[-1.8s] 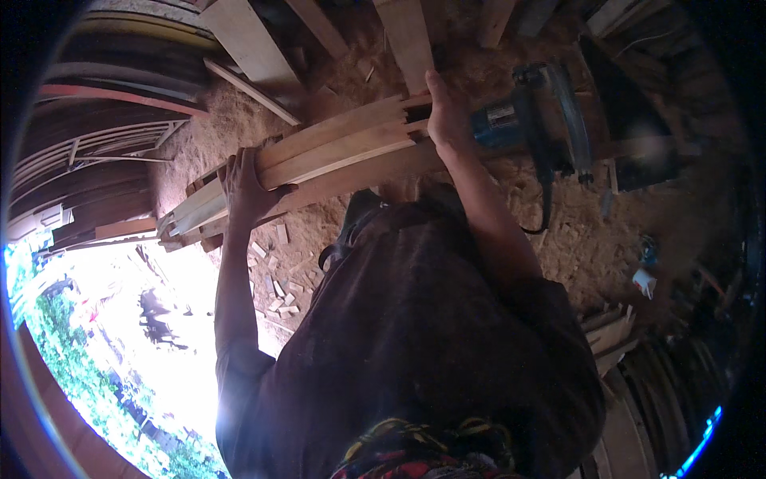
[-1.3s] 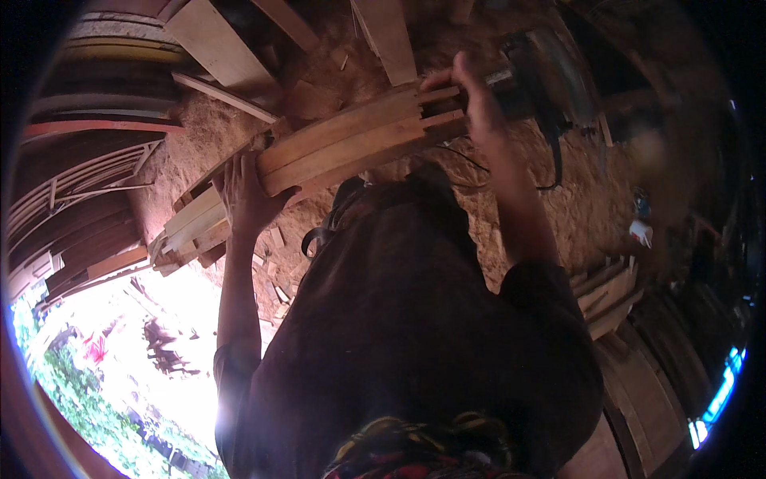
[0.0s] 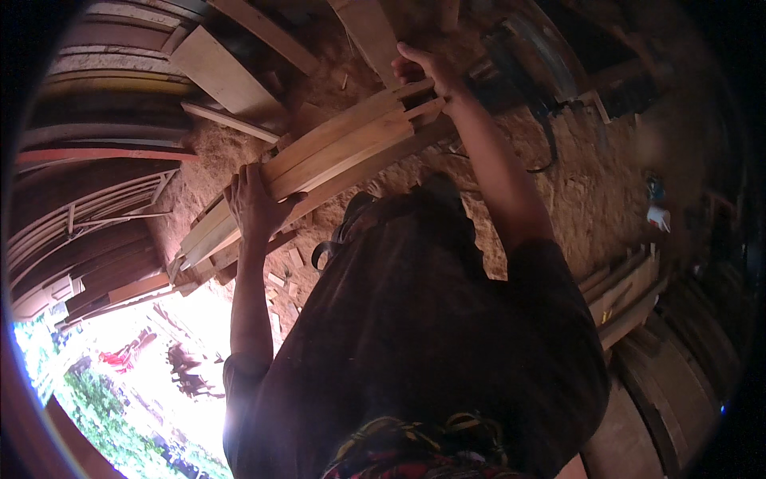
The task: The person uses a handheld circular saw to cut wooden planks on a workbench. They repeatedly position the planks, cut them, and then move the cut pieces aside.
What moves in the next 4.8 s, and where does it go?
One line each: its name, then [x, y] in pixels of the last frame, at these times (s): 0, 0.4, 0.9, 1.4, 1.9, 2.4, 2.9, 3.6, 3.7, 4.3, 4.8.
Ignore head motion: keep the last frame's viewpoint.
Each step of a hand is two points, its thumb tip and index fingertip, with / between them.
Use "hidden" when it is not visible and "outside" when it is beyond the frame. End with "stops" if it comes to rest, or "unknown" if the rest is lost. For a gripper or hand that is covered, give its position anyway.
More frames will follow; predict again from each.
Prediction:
bundle of wooden planks with tenon ends: [302, 162] [299, 164] [297, 162] [309, 158] [300, 166] [298, 169] [301, 164] [293, 206] stops
black saw guide board with wooden strip: [598, 54] [598, 54] [598, 54] [598, 54] [598, 54] [621, 49] [697, 163] [306, 101] stops
left hand: [297, 195]/[262, 165] [299, 196]/[262, 161] [299, 196]/[263, 161] [295, 195]/[260, 162] [298, 197]/[264, 163] [294, 199]/[258, 166] [293, 188]/[261, 150] [233, 177]/[231, 179] [230, 177]/[227, 182] [228, 175]/[222, 169] [229, 175]/[224, 168]
right hand: [399, 47]/[397, 66] [396, 25]/[390, 47] [398, 136]/[410, 109] [410, 118]/[427, 94] [589, 91]/[581, 90] [627, 90]/[619, 89] [660, 157]/[636, 150] [345, 169]/[350, 184] [341, 166]/[345, 181] [333, 163]/[338, 177] [334, 165]/[337, 178]

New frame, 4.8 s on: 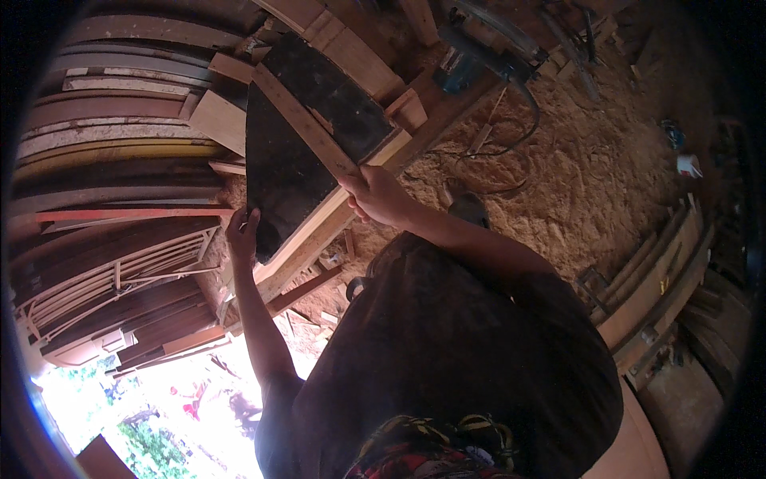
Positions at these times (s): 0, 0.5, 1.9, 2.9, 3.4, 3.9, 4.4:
black saw guide board with wooden strip: [308, 129] [308, 131] [330, 134] [312, 142] [308, 144] [313, 151] [327, 140]
teal circular saw: [481, 55] [481, 55] [494, 45] [336, 213] [299, 184] [268, 166] [247, 116]
left hand: [257, 210]/[252, 207] [256, 211]/[252, 207] [272, 195]/[261, 208] [275, 178]/[263, 194] stops
right hand: [341, 178]/[348, 191] [339, 177]/[347, 191] [501, 31]/[505, 32] [368, 199]/[377, 175] [327, 154]/[348, 135] [290, 120]/[307, 105] [249, 75]/[261, 65]

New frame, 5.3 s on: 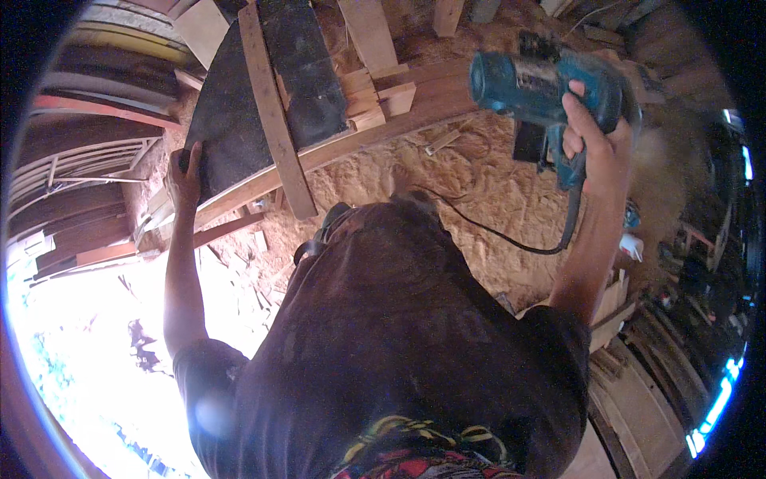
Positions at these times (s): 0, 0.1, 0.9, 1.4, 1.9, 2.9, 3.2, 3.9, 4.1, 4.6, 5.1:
bundle of wooden planks with tenon ends: [359, 102] [359, 102] [359, 102] [359, 102] [359, 102] [237, 160] [227, 160] [261, 165] [278, 178] [285, 179] [293, 158]
black saw guide board with wooden strip: [263, 96] [256, 99] [265, 113] [267, 114] [269, 91] outside [576, 18] outside [420, 50] [418, 139] [432, 168]
teal circular saw: [560, 96] [558, 108] [526, 74] [518, 73] [523, 82] stops
left hand: [197, 148]/[189, 153] [190, 153]/[184, 158] [194, 156]/[185, 159] [195, 158]/[192, 165] [209, 137]/[198, 144] [234, 191]/[207, 148] [229, 206]/[193, 190] [279, 157]/[239, 179] [284, 152]/[231, 172] [259, 186]/[243, 145] [258, 156]/[268, 108]
right hand: [567, 101]/[570, 87] [559, 110]/[563, 99] [513, 71]/[537, 72] [502, 71]/[526, 71] [340, 149]/[343, 156] [571, 157]/[538, 147] [587, 155]/[566, 141] [460, 98]/[461, 90] [413, 162]/[412, 157] [398, 236]/[404, 226] [367, 261]/[389, 243]

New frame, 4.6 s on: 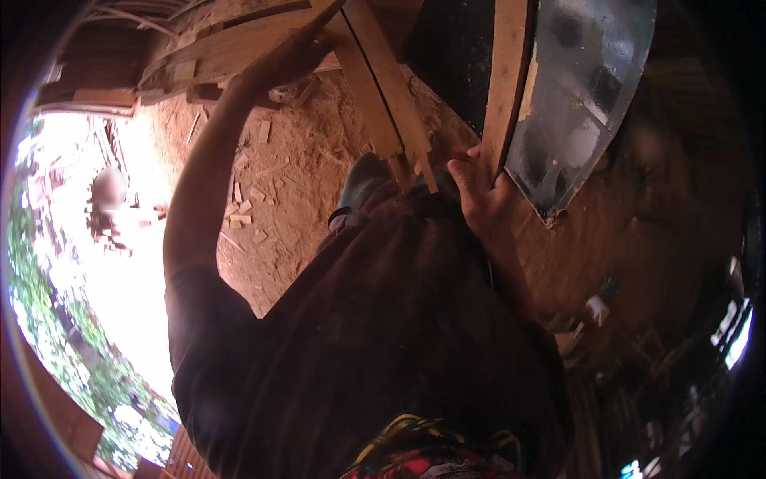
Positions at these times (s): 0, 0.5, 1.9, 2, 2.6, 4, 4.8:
bundle of wooden planks with tenon ends: [359, 54] [374, 43] [413, 24] [414, 27] [403, 10] [381, 9] [379, 7]
black saw guide board with wooden strip: [527, 84] [524, 117] [564, 24] [568, 27] outside [578, 11] [570, 12]
left hand: [326, 49]/[335, 2] [335, 27]/outside [339, 48]/outside [341, 53]/outside [341, 47]/outside [307, 48]/outside [309, 50]/outside
right hand: [457, 160]/[465, 156] [405, 173]/[437, 167] [531, 67]/[553, 48] [533, 69]/[554, 49] [540, 37]/[540, 32] [549, 11]/[557, 21] [549, 12]/[562, 20]

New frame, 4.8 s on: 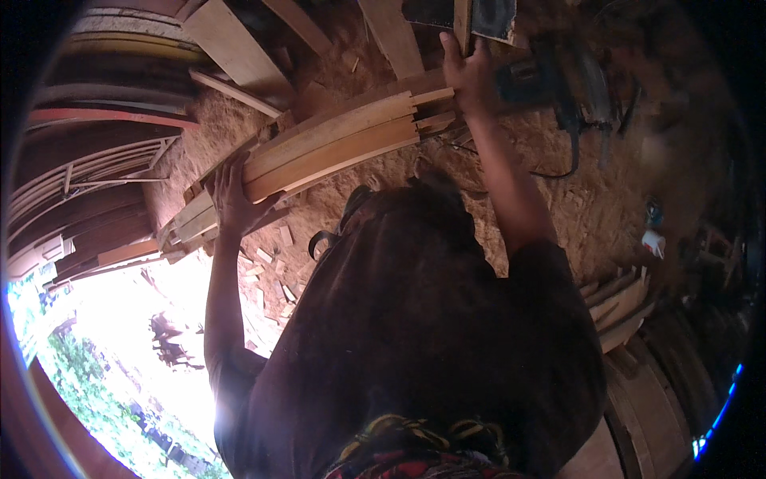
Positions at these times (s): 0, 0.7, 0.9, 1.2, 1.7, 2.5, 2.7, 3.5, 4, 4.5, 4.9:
bundle of wooden planks with tenon ends: [299, 156] [300, 143] [304, 143] [302, 142] [315, 137] [350, 141] [342, 146] [298, 181] stops
black saw guide board with wooden strip: [463, 17] [473, 10] [476, 4] [485, 12] [524, 17] [653, 127] [616, 77] [344, 94] [326, 85] [322, 84] [322, 74]
left hand: [278, 192]/[248, 151] [285, 177]/[256, 143] [288, 174]/[259, 137] [285, 178]/[257, 141] [319, 160]/[305, 109] [400, 119]/[423, 80] [406, 121]/[423, 78] [191, 143]/[215, 140] [232, 149]/[229, 141] stops
right hand: [443, 36]/[463, 27] [446, 31]/[460, 33] [463, 25]/[480, 20] [465, 31]/[478, 28] [496, 27]/[513, 19] [586, 90]/[589, 91] [561, 75]/[562, 80] [395, 178]/[383, 188] [357, 157]/[357, 171] [350, 141]/[353, 160] [350, 145]/[349, 160]

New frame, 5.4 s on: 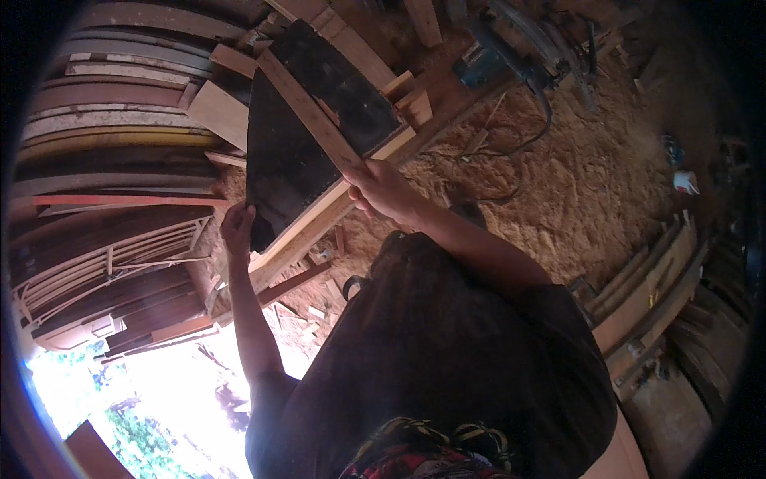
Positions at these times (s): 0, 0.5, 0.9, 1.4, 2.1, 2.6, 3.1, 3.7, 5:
black saw guide board with wooden strip: [311, 123] [312, 126] [309, 127] [318, 131] [326, 136] [331, 127] [320, 131] [317, 137] [322, 138]
teal circular saw: [505, 54] [505, 54] [505, 54] [505, 54] [514, 42] [485, 127] [350, 214] [327, 184] [263, 97]
left hand: [252, 208]/[248, 202] [252, 209]/[248, 202] [254, 206]/[251, 206] [264, 191]/[252, 205] [268, 193]/[251, 204] [273, 177]/[255, 189] [274, 170]/[257, 185] [276, 171]/[258, 185] [279, 175]/[260, 188]
right hand: [345, 171]/[350, 185] [345, 172]/[350, 185] [345, 174]/[352, 187] [449, 95]/[461, 86] [515, 33]/[525, 33] [526, 129]/[523, 108] [382, 199]/[389, 164] [348, 166]/[364, 148] [259, 59]/[272, 50]

